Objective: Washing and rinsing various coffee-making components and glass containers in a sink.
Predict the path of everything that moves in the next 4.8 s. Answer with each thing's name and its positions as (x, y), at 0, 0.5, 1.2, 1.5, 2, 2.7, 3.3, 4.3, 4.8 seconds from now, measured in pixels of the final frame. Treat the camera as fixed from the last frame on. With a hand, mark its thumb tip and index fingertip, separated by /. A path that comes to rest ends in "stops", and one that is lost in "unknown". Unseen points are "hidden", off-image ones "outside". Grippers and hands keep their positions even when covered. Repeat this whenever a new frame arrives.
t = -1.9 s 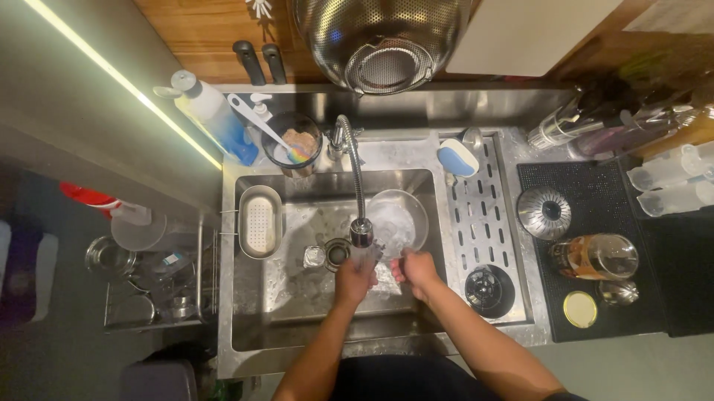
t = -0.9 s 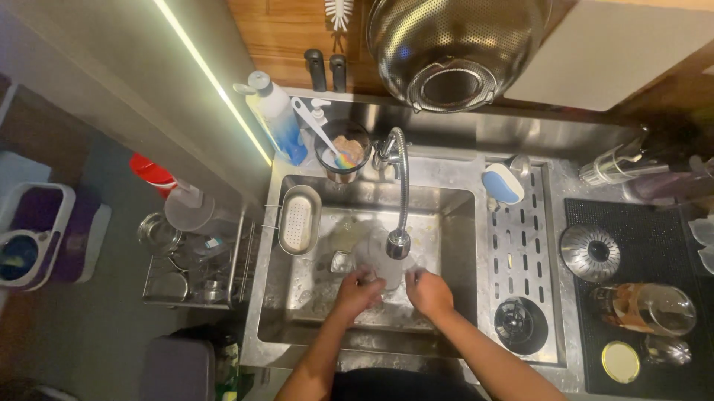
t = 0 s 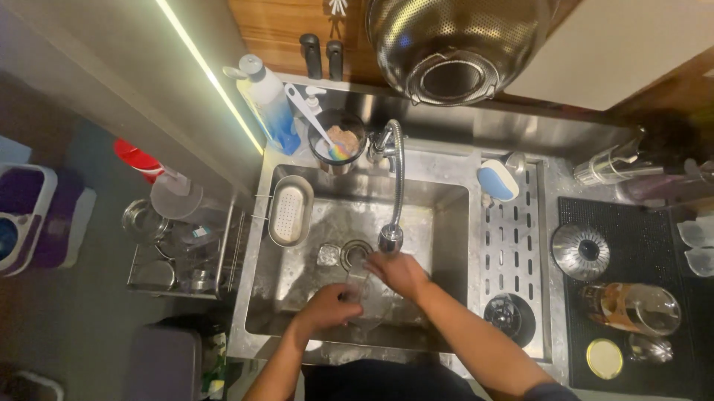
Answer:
clear plastic juicer bowl: (366, 287) (381, 255) (382, 272) (392, 259) (395, 270) (314, 268) (431, 261) (580, 305) (554, 293)
chrome faucet handle: (377, 145) (377, 145) (377, 145) (377, 145) (377, 145) (395, 152) stops
left hand: (359, 310)/(359, 293) (370, 275)/(372, 267) (361, 290)/(371, 285) (377, 257)/(390, 260) (385, 284)/(393, 288) (323, 303)/(324, 276) (384, 316)/(365, 257) (411, 286)/(414, 273) (397, 292)/(404, 283)
right hand: (370, 266)/(373, 255) (408, 267)/(409, 272) (404, 253)/(389, 251) (424, 254)/(414, 246) (433, 229)/(424, 226) (438, 149)/(419, 148) (461, 292)/(430, 276) (483, 340)/(502, 275) (477, 333)/(495, 273)

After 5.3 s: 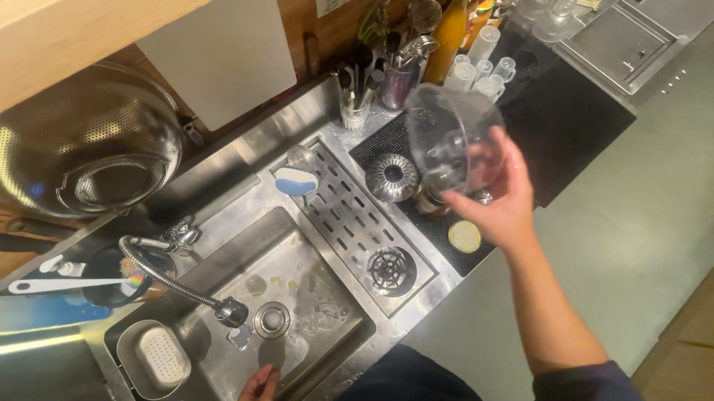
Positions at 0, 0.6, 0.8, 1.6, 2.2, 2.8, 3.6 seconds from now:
clear plastic juicer bowl: (455, 139) (305, 304) (302, 319) (262, 358) (318, 302) stops
round slotted metal juicer strainer: (392, 177) (392, 177) (392, 177) (337, 202) (313, 313) (295, 324) (313, 313)
left hand: (277, 372)/(271, 363) (291, 345)/(305, 307) (291, 351)/(295, 320) (244, 394)/(261, 347) (291, 343)/(294, 318) (305, 357)/(298, 335) (295, 339)/(292, 322)
right hand: (446, 203)/(486, 135) (354, 340)/(335, 288) (367, 285)/(362, 256) (356, 213)/(355, 187) (345, 297)/(333, 271) (309, 341)/(294, 310) (472, 204)/(506, 187)

